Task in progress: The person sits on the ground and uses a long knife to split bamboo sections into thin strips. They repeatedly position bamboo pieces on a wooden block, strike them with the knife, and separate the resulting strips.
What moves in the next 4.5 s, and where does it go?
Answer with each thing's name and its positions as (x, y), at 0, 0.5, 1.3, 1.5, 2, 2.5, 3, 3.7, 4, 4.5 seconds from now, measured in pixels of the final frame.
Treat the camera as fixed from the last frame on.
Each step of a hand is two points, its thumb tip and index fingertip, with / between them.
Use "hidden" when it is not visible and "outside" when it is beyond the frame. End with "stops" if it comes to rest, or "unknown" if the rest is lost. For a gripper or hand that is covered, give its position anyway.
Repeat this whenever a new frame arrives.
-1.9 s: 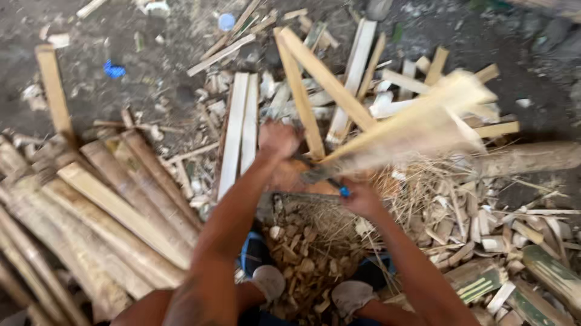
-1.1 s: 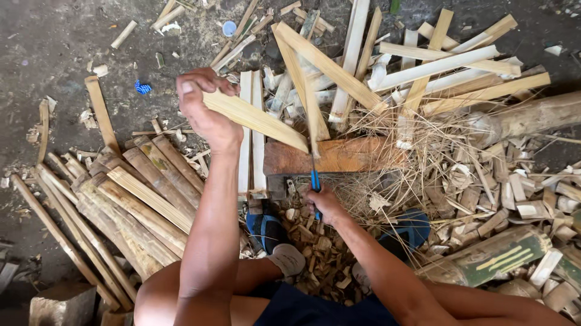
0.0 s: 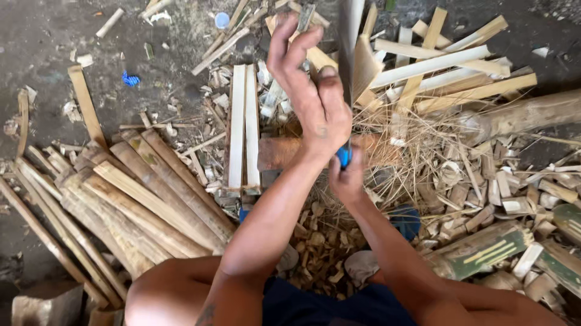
long knife with blue handle: (347, 77) (333, 159) (327, 146) (327, 151) (332, 156) (302, 103) (309, 99) (326, 154) (419, 150) (342, 160)
bamboo slat with mottled skin: (365, 71) (293, 108) (294, 128) (303, 134) (295, 125) (288, 109) (289, 84) (264, 94) (277, 81) (292, 92)
left hand: (323, 68)/(316, 37) (264, 63)/(259, 57) (287, 106)/(277, 102) (298, 100)/(288, 98) (261, 87)/(255, 81) (309, 111)/(292, 94) (310, 81)/(294, 77) (288, 105)/(274, 97) (283, 103)/(259, 83) (312, 113)/(307, 103)
right hand: (327, 159)/(331, 151) (336, 190)/(340, 193) (337, 182)/(334, 198) (338, 183)/(336, 193) (338, 176)/(337, 185) (331, 194)/(321, 199) (327, 175)/(320, 182) (340, 184)/(336, 187) (411, 176)/(400, 187) (350, 191)/(342, 201)

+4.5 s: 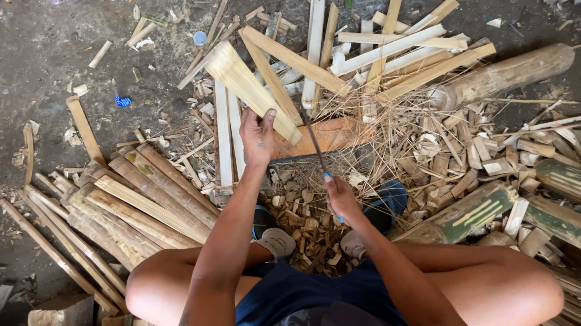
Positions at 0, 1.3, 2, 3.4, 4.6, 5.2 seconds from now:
long knife with blue handle: (317, 149) (284, 133) (278, 119) (186, 209) (239, 141) (331, 100)
bamboo slat with mottled skin: (252, 91) (220, 100) (205, 85) (79, 226) (96, 256) (96, 256)
pale bamboo slat: (223, 131) (223, 131) (223, 131) (223, 131) (201, 115) (254, 67)
left hand: (274, 107)/(268, 100) (244, 97)/(209, 70) (231, 72)/(166, 70) (160, 230)/(146, 240) (232, 170)/(224, 166) (273, 86)/(246, 56)
right hand: (328, 177)/(324, 189) (313, 173)/(311, 186) (297, 166)/(293, 176) (221, 225)/(233, 227) (257, 184)/(262, 186) (340, 167)/(342, 149)

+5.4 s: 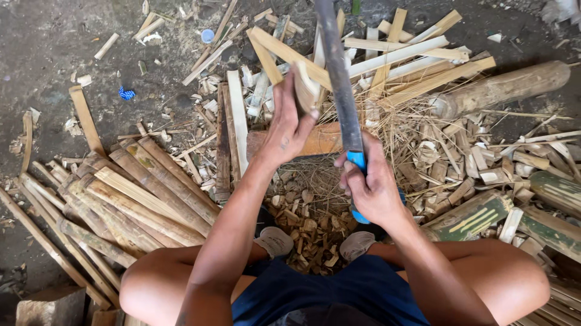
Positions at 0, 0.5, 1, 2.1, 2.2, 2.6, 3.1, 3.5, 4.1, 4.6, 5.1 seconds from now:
long knife with blue handle: (342, 91) (323, 88) (315, 86) (309, 60) (313, 61) (278, 62) (288, 104) (303, 69) (304, 145) (284, 155) (314, 130)
pale bamboo slat: (305, 91) (315, 127) (315, 126) (302, 98) (303, 95) (306, 84) (326, 89) (368, 40) (289, 73) (216, 88) (312, 77)
thin pale bamboo strip: hidden hidden hidden hidden hidden hidden hidden hidden hidden (245, 80) (310, 53)
left hand: (313, 112)/(290, 70) (322, 149)/(311, 106) (323, 147)/(312, 106) outside/(242, 7) (271, 6)/(244, 33) outside/(219, 5) (270, 47)/(244, 59) (268, 14)/(263, 21) (312, 27)/(296, 12) (156, 40)/(177, 40) (331, 34)/(336, 21)
right hand: (352, 165)/(355, 139) (343, 165)/(338, 142) (347, 170)/(347, 147) (361, 128)/(368, 113) (361, 120)/(375, 118) (352, 117)/(351, 115) (342, 137)/(336, 126) (343, 116)/(340, 112) (307, 166)/(312, 156) (276, 180)/(281, 177) (318, 145)/(317, 138)

